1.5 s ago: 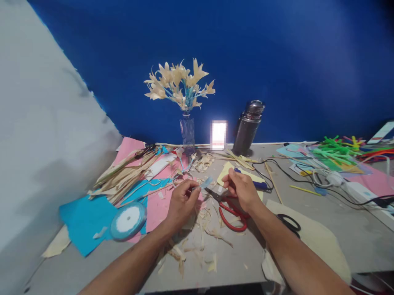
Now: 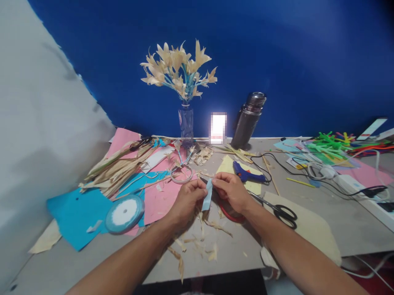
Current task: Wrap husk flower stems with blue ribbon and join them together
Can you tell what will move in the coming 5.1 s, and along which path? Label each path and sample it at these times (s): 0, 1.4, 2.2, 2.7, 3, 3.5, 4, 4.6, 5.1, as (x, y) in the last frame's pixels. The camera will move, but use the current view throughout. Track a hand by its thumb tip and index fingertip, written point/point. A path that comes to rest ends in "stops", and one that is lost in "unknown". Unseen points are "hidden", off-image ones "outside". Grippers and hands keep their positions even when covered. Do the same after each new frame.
short light blue ribbon strip: (207, 195) (205, 191) (217, 171) (218, 175) (218, 174) (212, 162) (212, 162) (214, 165) (215, 165)
blue hot glue gun: (246, 175) (246, 175) (243, 172) (250, 157) (273, 148) (265, 148) (250, 156) (245, 159) (244, 159)
left hand: (210, 192)/(206, 193) (209, 188)/(204, 190) (220, 172)/(217, 170) (223, 174)/(218, 173) (220, 174)/(218, 172) (215, 164)/(210, 165) (215, 164)/(210, 164) (216, 165)/(212, 165) (218, 164)/(217, 160)
right hand: (211, 181)/(217, 187) (222, 171)/(222, 179) (255, 181)/(250, 172) (256, 163)/(251, 161) (272, 149)/(268, 154) (270, 149)/(260, 154) (256, 152)/(244, 163) (250, 158)/(239, 171) (248, 158)/(240, 172)

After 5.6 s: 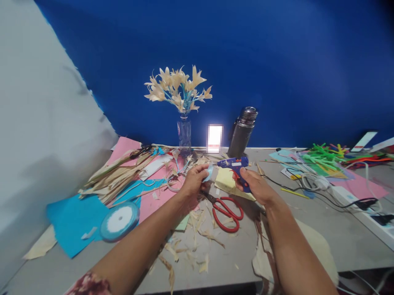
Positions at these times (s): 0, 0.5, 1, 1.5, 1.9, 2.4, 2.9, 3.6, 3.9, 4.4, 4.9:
short light blue ribbon strip: (209, 173) (208, 172) (208, 173) (216, 178) (217, 182) (208, 171) (202, 165) (154, 168) (178, 178) (188, 182) (190, 187)
blue hot glue gun: (236, 168) (236, 168) (236, 167) (248, 162) (299, 145) (256, 186) (255, 195) stops
small husk flower on a thin stem: hidden hidden hidden hidden hidden hidden hidden (186, 166) (192, 157) (191, 163) (193, 163)
right hand: (240, 168)/(234, 181) (239, 168)/(234, 181) (238, 168)/(233, 180) (247, 164)/(241, 171) (290, 147)/(280, 148) (259, 195)/(258, 190) (220, 171)/(221, 175) (184, 180)/(186, 184) (190, 173)/(192, 173) (190, 178)/(197, 177) (189, 177)/(193, 181)

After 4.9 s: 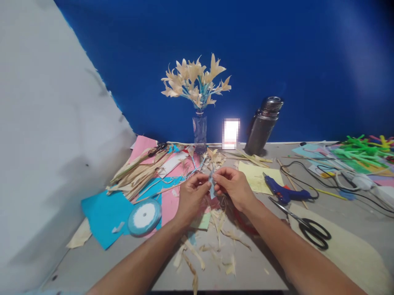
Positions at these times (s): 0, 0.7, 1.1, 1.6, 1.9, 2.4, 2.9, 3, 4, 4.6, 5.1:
small husk flower on a thin stem: (213, 160) (204, 166) (205, 164) (205, 164) (205, 164) (203, 167) (204, 167) (204, 167) (211, 168) (214, 169) (216, 174)
left hand: (212, 183)/(211, 180) (209, 184)/(203, 184) (211, 184)/(206, 181) (211, 184)/(209, 179) (210, 183)/(207, 184) (208, 183)/(205, 180) (209, 182)/(204, 182) (209, 182)/(204, 183) (206, 183)/(208, 181) (209, 190)/(215, 189) (209, 182)/(210, 190)
right hand: (211, 175)/(214, 179) (207, 184)/(209, 188) (209, 183)/(210, 187) (209, 183)/(209, 186) (210, 181)/(212, 184) (208, 186)/(208, 190) (206, 187)/(209, 190) (206, 187)/(208, 190) (211, 180)/(208, 181) (212, 181)/(216, 186) (214, 182)/(214, 183)

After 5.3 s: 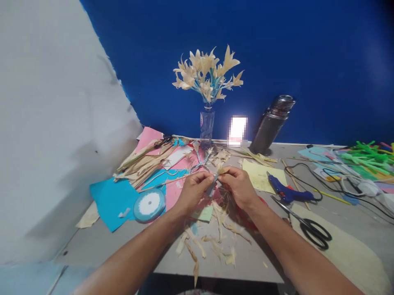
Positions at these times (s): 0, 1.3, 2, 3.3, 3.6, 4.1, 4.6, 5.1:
short light blue ribbon strip: (214, 184) (215, 176) (213, 186) (206, 182) (209, 184) (207, 182) (229, 174) (248, 160)
blue hot glue gun: (287, 193) (287, 193) (287, 193) (287, 193) (287, 193) (287, 193) (286, 189) (284, 185)
small husk flower on a thin stem: (221, 170) (220, 167) (220, 166) (211, 161) (214, 164) (209, 164) (234, 159) (251, 151)
left hand: (216, 178)/(215, 183) (212, 178)/(213, 181) (220, 189)/(219, 185) (212, 178)/(208, 183) (215, 179)/(209, 183) (211, 177)/(208, 180) (235, 170)/(231, 170) (252, 161)/(251, 158)
right hand: (218, 177)/(219, 178) (214, 174)/(219, 180) (215, 178)/(220, 179) (221, 171)/(219, 172) (222, 170)/(218, 175) (285, 149)/(288, 158) (299, 197)/(284, 186) (295, 193)/(287, 187)

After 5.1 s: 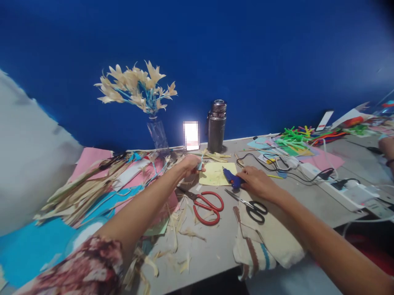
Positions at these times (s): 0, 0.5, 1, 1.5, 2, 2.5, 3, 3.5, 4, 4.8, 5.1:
short light blue ribbon strip: (201, 163) (197, 161) (173, 184) (173, 187) (177, 185) (177, 184) (177, 184) (176, 185) (175, 183) (176, 183) (172, 185)
blue hot glue gun: (233, 179) (269, 156) (213, 173) (206, 182) (206, 183) (206, 184) (207, 183) (205, 185) (216, 178) (217, 190) (217, 190)
small husk flower on a thin stem: (203, 154) (199, 153) (170, 194) (167, 200) (169, 199) (169, 199) (170, 199) (169, 200) (167, 199) (170, 198) (171, 172)
left hand: (205, 163)/(203, 161) (203, 158)/(199, 158) (179, 187)/(174, 182) (177, 187)/(177, 189) (178, 187)/(176, 186) (178, 186)/(176, 185) (178, 187)/(176, 186) (178, 187)/(176, 187) (176, 186)/(174, 186) (175, 188)/(172, 183) (175, 188)/(169, 184)
right hand: (243, 183)/(237, 179) (274, 157)/(261, 161) (217, 176)/(209, 184) (208, 187)/(201, 193) (208, 190)/(202, 196) (207, 190)/(203, 198) (206, 190)/(206, 200) (205, 191)/(208, 201) (215, 189)/(214, 189) (177, 189)/(183, 192) (166, 191)/(174, 189)

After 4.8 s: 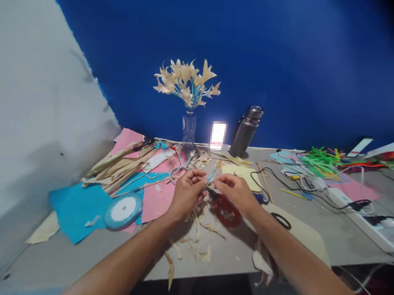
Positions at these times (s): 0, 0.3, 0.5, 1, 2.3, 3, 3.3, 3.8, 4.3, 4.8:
short light blue ribbon strip: (211, 177) (207, 177) (207, 179) (209, 183) (204, 184) (205, 185) (204, 186) (207, 187) (209, 187) (203, 189)
small husk flower on a thin stem: (204, 189) (208, 165) (206, 163) (204, 168) (197, 173) (195, 174) (195, 177) (198, 176) (200, 175) (197, 175)
left hand: (211, 181)/(205, 176) (210, 181)/(202, 176) (212, 183)/(204, 181) (207, 180)/(204, 181) (205, 178)/(195, 184) (207, 178)/(197, 185) (206, 177)/(196, 184) (207, 178)/(204, 183) (209, 180)/(204, 184) (206, 177)/(195, 185)
right hand: (213, 182)/(215, 187) (205, 182)/(208, 182) (205, 182)/(209, 184) (207, 185)/(210, 194) (210, 189)/(207, 194) (209, 191)/(207, 195) (207, 192)/(205, 196) (210, 192)/(209, 196) (211, 191)/(212, 194) (209, 196)/(205, 197)

